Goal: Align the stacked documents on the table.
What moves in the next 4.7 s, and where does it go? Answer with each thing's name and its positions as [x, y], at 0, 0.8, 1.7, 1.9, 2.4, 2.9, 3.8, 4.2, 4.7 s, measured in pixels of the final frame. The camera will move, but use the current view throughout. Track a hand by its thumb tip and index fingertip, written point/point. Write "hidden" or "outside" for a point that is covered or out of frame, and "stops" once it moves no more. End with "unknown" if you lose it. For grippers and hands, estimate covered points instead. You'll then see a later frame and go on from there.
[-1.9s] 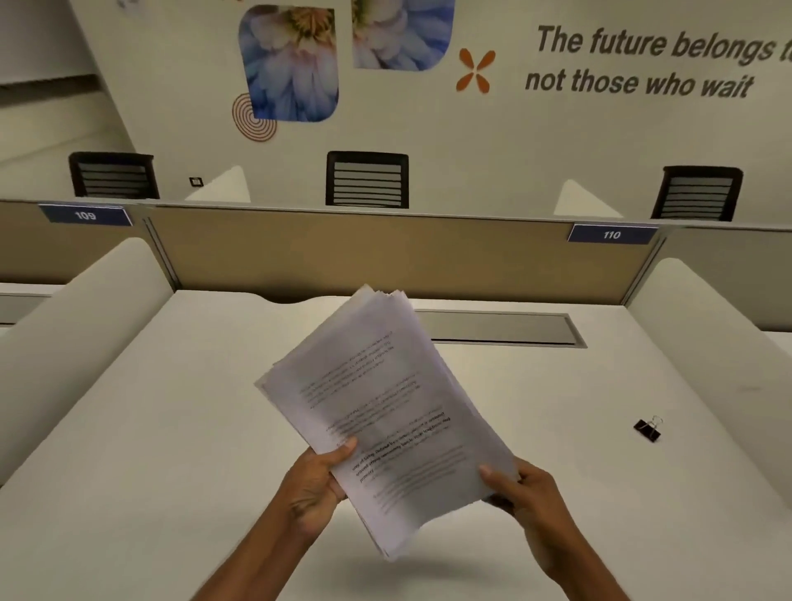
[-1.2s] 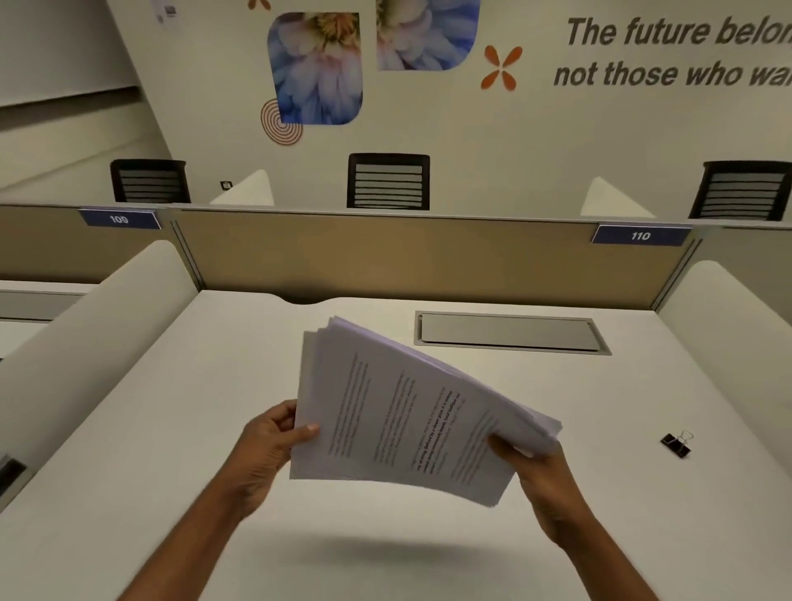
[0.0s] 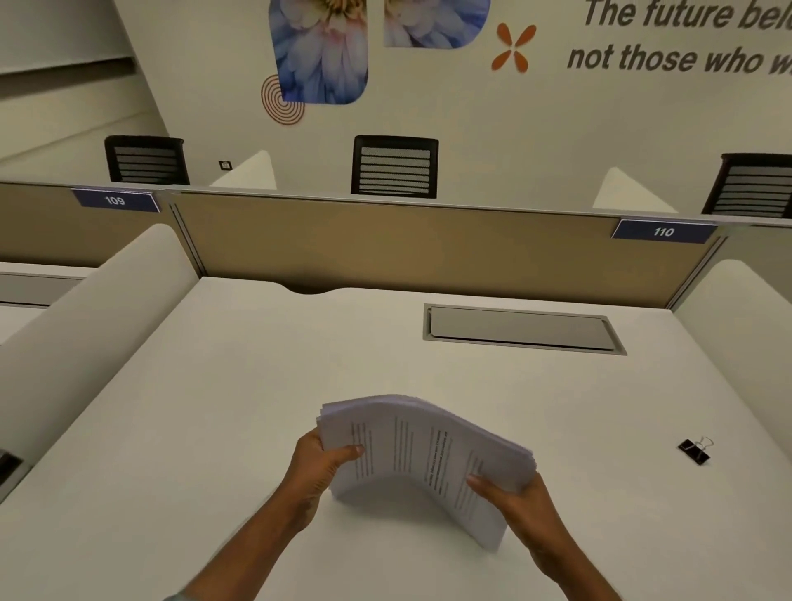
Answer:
stack of printed white papers: [423, 451] [430, 445] [438, 437] [438, 438] [440, 437] [447, 444] [460, 448] [474, 432] [445, 408]
left hand: [364, 452]/[355, 427] [361, 445]/[360, 420] [371, 437]/[368, 410] [371, 442]/[370, 414] [377, 451]/[377, 420] [382, 448]/[382, 421] [391, 431]/[391, 415] [409, 435]/[414, 418] [409, 398]/[411, 377]
right hand: [467, 478]/[480, 449] [477, 461]/[485, 446] [481, 448]/[491, 436] [482, 454]/[491, 443] [482, 464]/[489, 443] [490, 473]/[501, 453] [508, 477]/[505, 473] [495, 487]/[505, 471] [520, 466]/[517, 448]

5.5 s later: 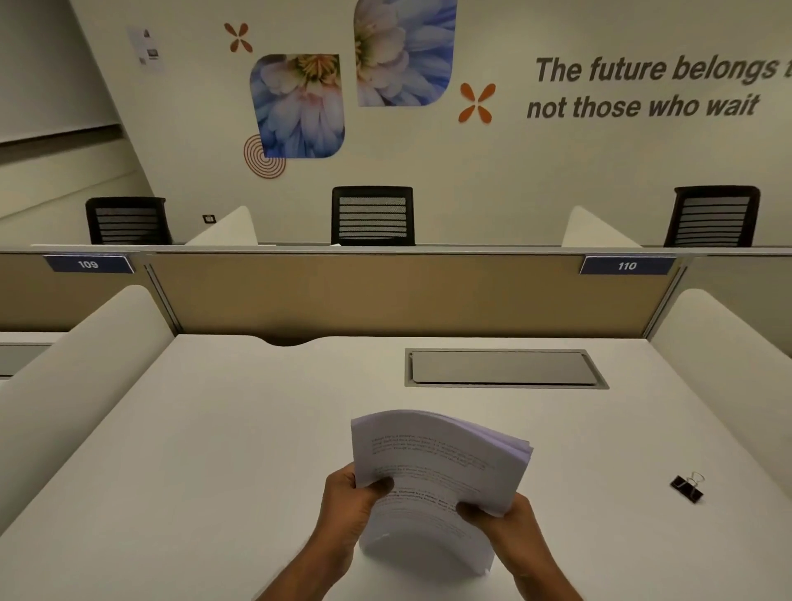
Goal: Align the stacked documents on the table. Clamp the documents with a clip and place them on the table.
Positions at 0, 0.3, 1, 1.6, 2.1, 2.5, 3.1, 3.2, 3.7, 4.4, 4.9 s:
stack of printed white papers: [432, 486] [434, 485] [441, 476] [464, 487] [496, 529] [449, 528] [502, 504] [501, 510] [534, 524] [550, 527] [533, 549]
black binder clip: [687, 488] [687, 488] [687, 488] [687, 488] [687, 488] [687, 488] [687, 488] [687, 488] [687, 488] [668, 487] [633, 443]
left hand: [391, 487]/[394, 466] [391, 487]/[398, 464] [395, 461]/[404, 452] [432, 399]/[446, 399] [471, 442]/[475, 445] [452, 431]/[458, 433] [496, 416]/[504, 415] [503, 421]/[505, 420] [545, 446]/[542, 453] [561, 452]/[557, 459] [552, 470]/[551, 477]
right hand: [458, 511]/[458, 489] [465, 492]/[463, 476] [470, 491]/[462, 488] [489, 540]/[484, 502] outside/[515, 560] [511, 576]/[507, 547] [606, 527]/[586, 517] [650, 505]/[631, 507] [703, 474]/[707, 474] [681, 481]/[680, 481] [646, 431]/[648, 436]

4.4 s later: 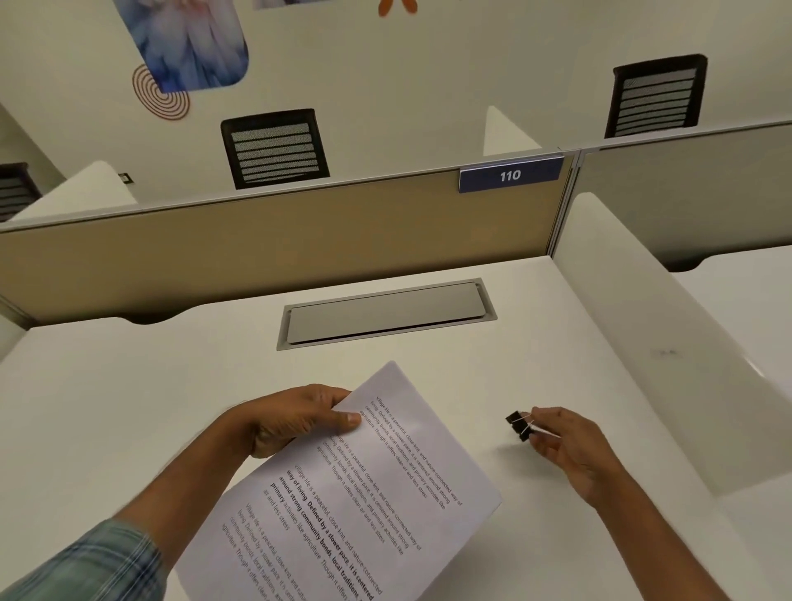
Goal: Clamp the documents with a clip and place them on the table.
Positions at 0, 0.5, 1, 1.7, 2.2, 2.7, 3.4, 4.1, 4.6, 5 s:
stack of printed white papers: [340, 511] [308, 542] [266, 557] [235, 577] [241, 572] [258, 568] [270, 576] [278, 571] [286, 570] [302, 557]
black binder clip: [520, 425] [436, 403] [368, 389] [317, 415] [322, 429] [335, 428] [343, 434] [347, 435] [355, 435] [374, 429]
left hand: [362, 423]/[373, 426] [341, 449]/[353, 451] [311, 465]/[324, 463] [296, 472]/[313, 464] [300, 469]/[319, 459] [306, 469]/[329, 456] [313, 472]/[341, 462] [317, 468]/[340, 464] [320, 467]/[344, 463] [340, 458]/[356, 456]
right hand: [531, 418]/[529, 418] [448, 388]/[450, 393] [382, 374]/[376, 364] [314, 397]/[303, 373] [314, 412]/[301, 399] [332, 409]/[323, 404] [350, 407]/[337, 419] [349, 408]/[349, 419] [362, 408]/[361, 423] [380, 403]/[381, 414]

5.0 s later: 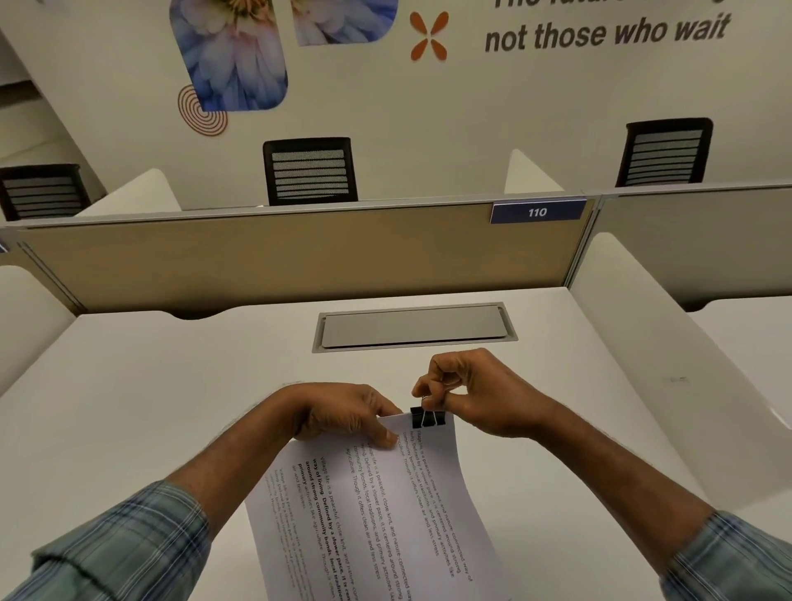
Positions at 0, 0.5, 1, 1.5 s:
stack of printed white papers: [361, 523] [396, 498] [460, 438] [520, 432]
black binder clip: [428, 416] [451, 396] [459, 338] [458, 337]
left hand: [397, 439]/[406, 442] [426, 422]/[436, 427] [453, 379]/[460, 374] [473, 370]/[476, 360]
right hand: [434, 394]/[437, 402] [450, 381]/[444, 359] [609, 402]/[548, 407] [570, 451]/[569, 446]

